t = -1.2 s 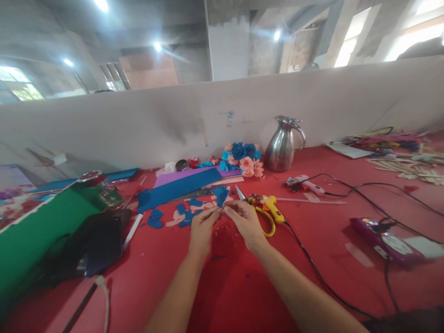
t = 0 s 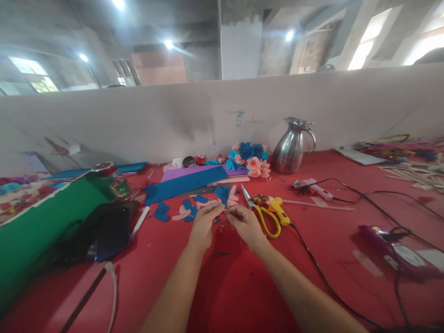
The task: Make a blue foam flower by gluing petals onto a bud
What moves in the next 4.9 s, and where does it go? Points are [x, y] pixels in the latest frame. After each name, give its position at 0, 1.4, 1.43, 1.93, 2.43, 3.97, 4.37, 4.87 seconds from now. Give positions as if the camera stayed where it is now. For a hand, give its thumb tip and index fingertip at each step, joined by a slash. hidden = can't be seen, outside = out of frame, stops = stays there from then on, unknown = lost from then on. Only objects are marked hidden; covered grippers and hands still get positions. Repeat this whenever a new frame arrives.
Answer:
blue foam flower: [223, 194] [222, 195] [222, 195] [224, 203] [229, 191] [223, 207] stops
left hand: [226, 207]/[225, 207] [225, 206]/[224, 206] [225, 207]/[224, 205] [227, 211]/[225, 211] [218, 202]/[219, 211] unknown
right hand: [226, 215]/[225, 217] [230, 214]/[224, 213] [230, 214]/[224, 213] [233, 213]/[225, 214] [234, 207]/[230, 209] [229, 211]/[227, 227] [232, 208]/[235, 215] [235, 207]/[240, 210]

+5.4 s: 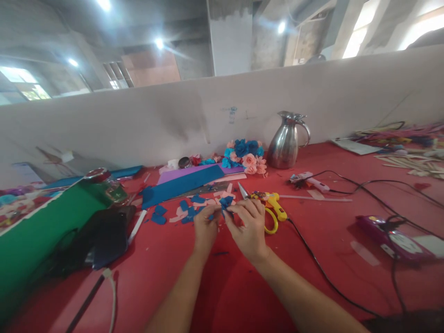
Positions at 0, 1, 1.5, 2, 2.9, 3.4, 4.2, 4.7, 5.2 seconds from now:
blue foam flower: [225, 203] [215, 204] [226, 202] [219, 202] [225, 205] [222, 206] [224, 211] [228, 214] [226, 210]
left hand: [219, 213]/[224, 209] [220, 211]/[222, 206] [219, 214]/[225, 209] [221, 211]/[223, 208] [225, 211]/[226, 212] [225, 211]/[225, 208] [229, 215]/[231, 211] stops
right hand: [227, 211]/[226, 212] [227, 218]/[222, 215] [224, 217]/[220, 215] [225, 221]/[222, 222] [235, 204]/[236, 207] [232, 204]/[232, 209] [232, 202]/[230, 206] [234, 202]/[235, 210] [237, 199]/[238, 207]

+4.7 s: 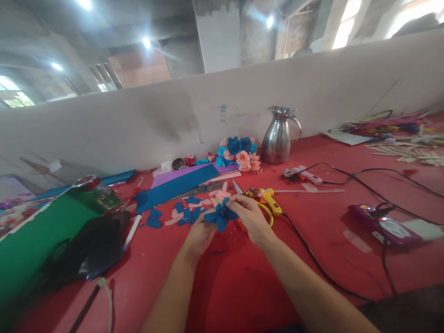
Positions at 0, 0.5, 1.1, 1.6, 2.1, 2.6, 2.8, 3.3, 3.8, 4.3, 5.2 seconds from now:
blue foam flower: [221, 214] [219, 210] [212, 204] [213, 203] [214, 204] [212, 204] stops
left hand: [223, 217]/[223, 211] [223, 217]/[220, 211] [217, 213]/[213, 211] unknown
right hand: [226, 202]/[228, 210] [230, 198]/[231, 206] [228, 198]/[224, 211] [216, 212]/[218, 219] [214, 214]/[217, 222] [214, 220]/[213, 225] [217, 220]/[214, 225] [216, 212]/[219, 217] [218, 218]/[219, 217] [217, 222]/[221, 221] [215, 221]/[223, 223]

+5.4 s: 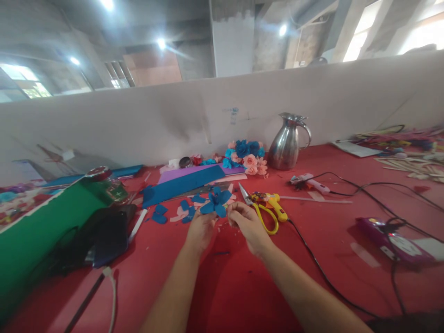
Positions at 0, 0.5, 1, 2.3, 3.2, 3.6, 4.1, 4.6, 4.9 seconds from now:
blue foam flower: [216, 203] [220, 203] [228, 209] [231, 212] [230, 212] [232, 214] [233, 215] [225, 205] [223, 204]
left hand: [221, 210]/[215, 212] [223, 215]/[218, 210] [231, 218]/[230, 214] [231, 218]/[229, 218] [230, 219]/[228, 216] [232, 219]/[230, 217] [232, 221]/[230, 220] [226, 212]/[224, 212] [224, 208]/[223, 207]
right hand: [228, 212]/[230, 215] [242, 197]/[244, 204] [236, 200]/[241, 207] [235, 201]/[237, 206] [237, 202]/[238, 207] [235, 201]/[239, 210] [236, 200]/[239, 210] [246, 194]/[249, 201] [238, 196]/[237, 205]

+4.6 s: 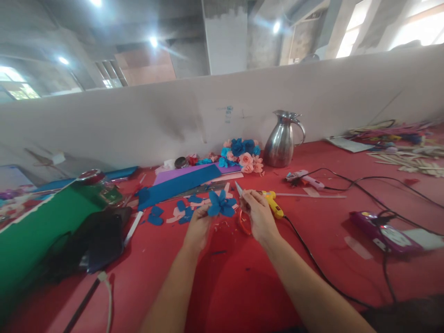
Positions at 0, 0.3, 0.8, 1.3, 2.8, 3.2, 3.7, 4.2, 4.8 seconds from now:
blue foam flower: [221, 204] [219, 204] [220, 204] [217, 201] hidden [188, 192] [183, 194] [196, 195] [195, 196]
right hand: [242, 193]/[244, 200] [233, 196]/[233, 204] [232, 199]/[233, 209] [229, 202]/[232, 212] [209, 241]/[204, 245] [218, 220]/[216, 230] [214, 220]/[211, 220] [217, 215]/[214, 216] [221, 206]/[219, 208]

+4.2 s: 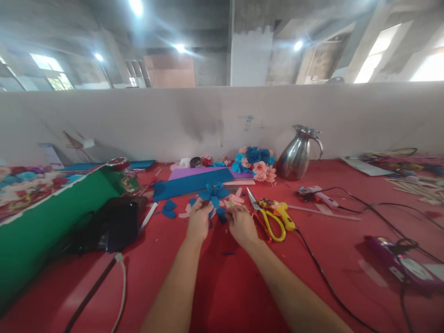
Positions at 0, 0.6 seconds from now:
right hand: [229, 216]/[225, 217] [234, 207]/[232, 209]

